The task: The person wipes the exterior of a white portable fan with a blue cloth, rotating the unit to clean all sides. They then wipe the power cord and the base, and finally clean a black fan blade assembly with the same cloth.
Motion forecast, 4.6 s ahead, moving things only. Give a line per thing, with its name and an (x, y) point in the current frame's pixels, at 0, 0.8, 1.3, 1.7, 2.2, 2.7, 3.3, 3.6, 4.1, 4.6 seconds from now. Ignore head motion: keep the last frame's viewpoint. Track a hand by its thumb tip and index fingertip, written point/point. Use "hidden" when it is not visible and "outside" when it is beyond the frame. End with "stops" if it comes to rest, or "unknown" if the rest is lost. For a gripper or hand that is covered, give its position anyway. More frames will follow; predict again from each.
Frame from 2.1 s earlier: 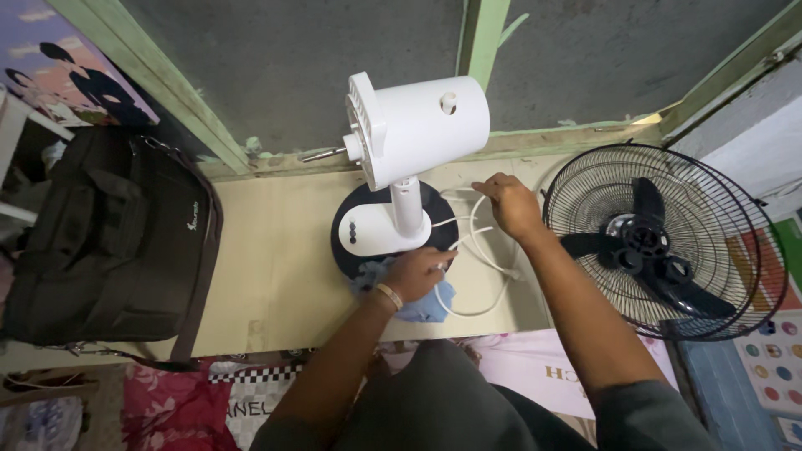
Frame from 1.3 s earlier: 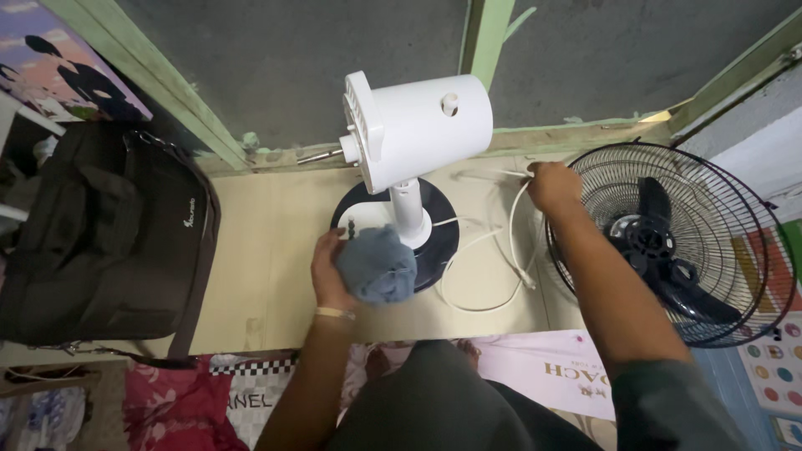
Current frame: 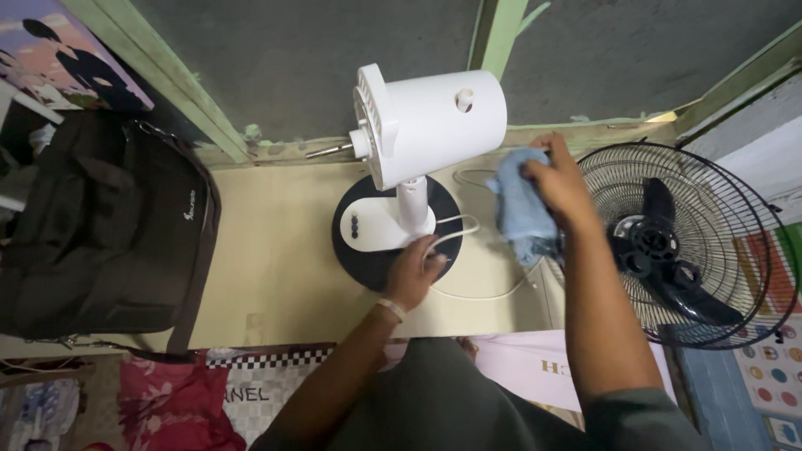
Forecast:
blue cloth: (524, 207) (448, 224) (464, 216) (450, 225) (449, 208) (460, 210) (459, 195) stops
white power cord with plug: (476, 244) (517, 233) (490, 259) (518, 240) (482, 256) (490, 258) (476, 256) (476, 259) (477, 260) (489, 256)
left hand: (440, 256)/(435, 236) (456, 269)/(467, 258) (451, 265)/(464, 255) (451, 264)/(463, 254) (450, 263)/(462, 254) stops
right hand: (528, 170)/(529, 149) (439, 228)/(441, 202) (460, 205)/(466, 190) (452, 237)/(439, 223) (453, 212)/(449, 194) (469, 220)/(467, 211) (455, 229)/(442, 212) (455, 232)/(444, 220) (459, 248)/(451, 233) (457, 216)/(454, 208)

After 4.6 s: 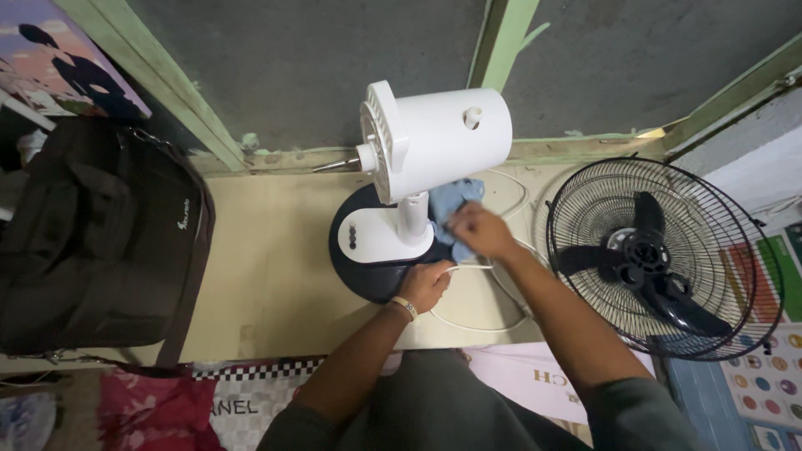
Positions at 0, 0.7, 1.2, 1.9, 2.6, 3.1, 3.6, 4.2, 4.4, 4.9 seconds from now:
blue cloth: (452, 208) (457, 205) (460, 207) (470, 210) (467, 208) (462, 210) (468, 244) (473, 253) (477, 258) (491, 272)
white power cord with plug: (486, 267) (471, 269) (474, 271) (475, 274) (477, 280) (478, 282) (478, 285) (475, 293) (478, 296) (508, 299)
left hand: (449, 273)/(456, 270) (448, 274)/(456, 268) (448, 275)/(455, 269) (448, 276)/(454, 271) (446, 268)/(456, 267) (431, 257)/(437, 254) (428, 258)/(436, 250) (446, 244)/(450, 227) (457, 239)/(456, 238) (459, 235)/(458, 232)
right hand: (455, 227)/(451, 219) (442, 239)/(441, 228) (447, 228)/(450, 221) (440, 243)/(440, 223) (440, 230)/(437, 221) (439, 238)/(443, 230) (461, 241)/(468, 236) (475, 241)/(475, 245) (477, 246)/(477, 249) (503, 240)/(503, 244)

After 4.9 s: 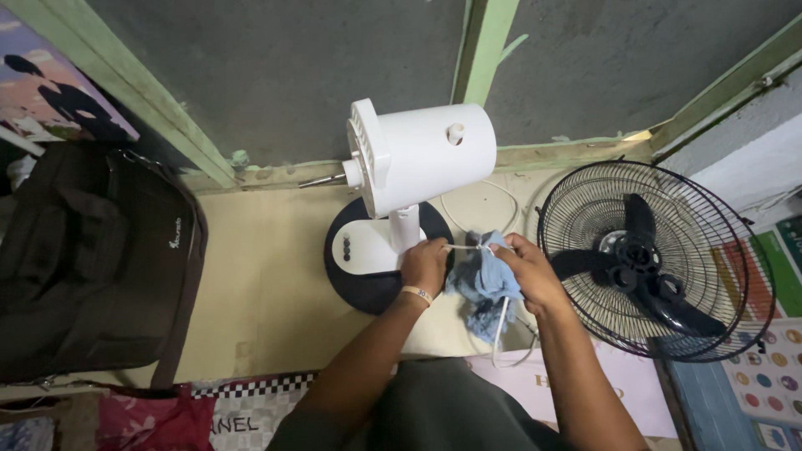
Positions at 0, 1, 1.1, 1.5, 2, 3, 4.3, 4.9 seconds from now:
blue cloth: (484, 281) (511, 254) (505, 248) (523, 247) (540, 220) (550, 212) (555, 213) (581, 175)
white power cord with plug: (501, 307) (476, 237) (481, 230) (478, 220) (492, 221) (494, 213) (491, 215) (475, 200)
left hand: (450, 246)/(449, 242) (463, 243)/(462, 231) (470, 237)/(470, 224) (458, 227)/(463, 224) (495, 232)/(490, 220) (489, 231)/(489, 217) (474, 216)/(479, 230) (391, 249)/(403, 274)
right hand: (494, 248)/(494, 253) (505, 235)/(510, 230) (497, 229)/(503, 224) (511, 220)/(518, 211) (526, 211)/(526, 193) (550, 196)/(534, 177) (533, 207)/(526, 184) (581, 142)/(576, 134)

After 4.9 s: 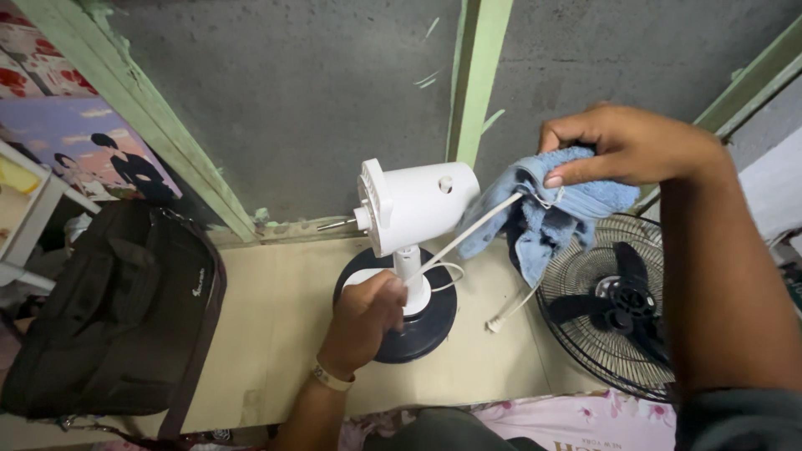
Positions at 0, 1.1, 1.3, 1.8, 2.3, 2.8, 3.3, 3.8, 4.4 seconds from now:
blue cloth: (551, 210) (546, 203) (530, 218) (555, 213) (527, 228) (532, 219) (547, 204) (533, 205) (549, 191)
white power cord with plug: (466, 233) (459, 229) (470, 233) (467, 217) (463, 237) (443, 224) (441, 240) (417, 330) (427, 221)
left hand: (397, 276)/(407, 302) (405, 263)/(414, 288) (449, 257)/(451, 245) (434, 234)/(442, 251) (461, 244)/(458, 254) (419, 239)/(427, 265) (402, 257)/(410, 260) (476, 197)/(476, 220) (381, 251)/(388, 274)
right hand: (548, 184)/(544, 179) (544, 179)/(536, 173) (520, 206)/(509, 194) (556, 189)/(551, 179) (515, 215)/(507, 199) (523, 197)/(516, 189) (538, 183)/(532, 177) (520, 183)/(516, 173) (551, 157)/(547, 156)

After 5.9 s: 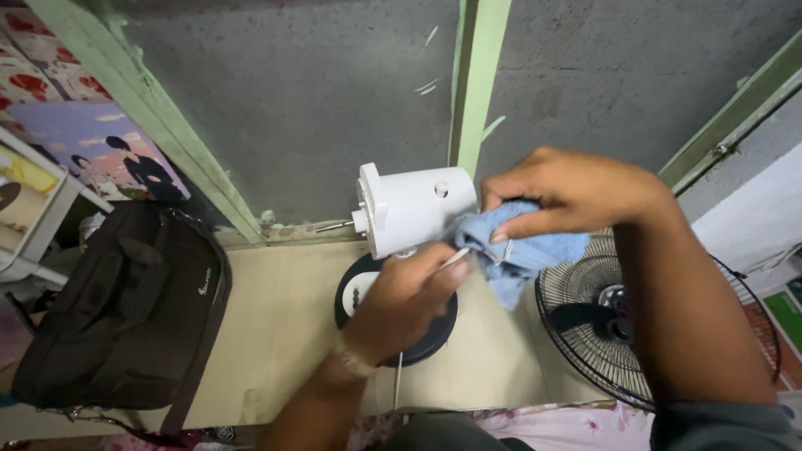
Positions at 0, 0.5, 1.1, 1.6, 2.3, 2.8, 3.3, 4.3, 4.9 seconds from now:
blue cloth: (514, 248) (535, 244) (559, 198) (544, 240) (539, 265) (551, 276) (520, 255) (575, 289) (502, 284)
white power cord with plug: (451, 259) (457, 245) (478, 226) (543, 271) (577, 259) (533, 277) (493, 241) (464, 236) (484, 259)
left hand: (455, 267)/(460, 278) (440, 253)/(450, 280) (421, 244)/(455, 243) (495, 293)/(503, 279) (511, 321)/(505, 297) (500, 298)/(503, 255) (489, 254)/(489, 233) (455, 242)/(464, 237) (478, 262)/(476, 256)
right hand: (505, 238)/(501, 225) (529, 217)/(531, 213) (576, 221)/(588, 176) (634, 248)/(575, 206) (560, 271)/(549, 254) (518, 291)/(529, 289) (502, 288)/(503, 264) (631, 263)/(616, 254) (506, 274)/(517, 275)

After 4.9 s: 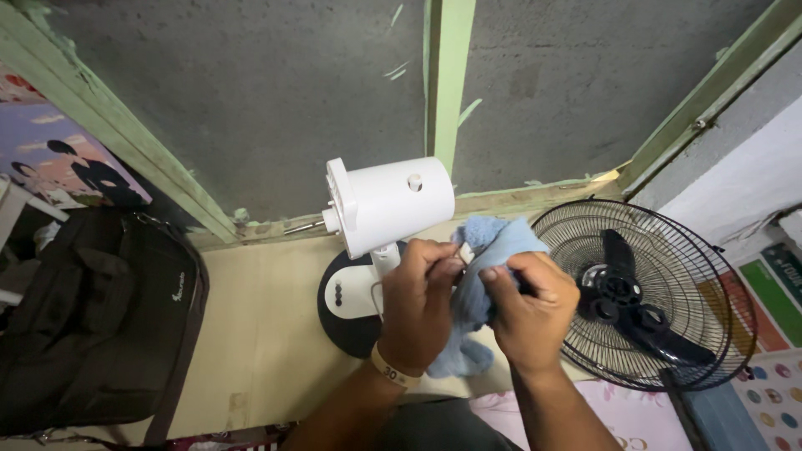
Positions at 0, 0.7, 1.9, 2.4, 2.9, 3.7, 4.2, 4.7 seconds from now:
blue cloth: (482, 278) (513, 296) (495, 282) (519, 279) (494, 273) (436, 359) (455, 363) (478, 349)
white power cord with plug: (462, 254) (473, 272) (486, 285) (473, 267) (476, 232) (335, 254) (300, 330) (355, 385)
left hand: (455, 259)/(453, 252) (460, 272)/(459, 269) (473, 277)/(476, 290) (472, 274)/(464, 253) (481, 243)/(475, 219) unknown
right hand: (486, 268)/(497, 268) (552, 264)/(541, 240) (518, 270)/(506, 264) (559, 261)/(545, 224) (534, 231)/(521, 216) (441, 326)/(422, 314) (488, 334)/(477, 337) (505, 321)/(500, 323)

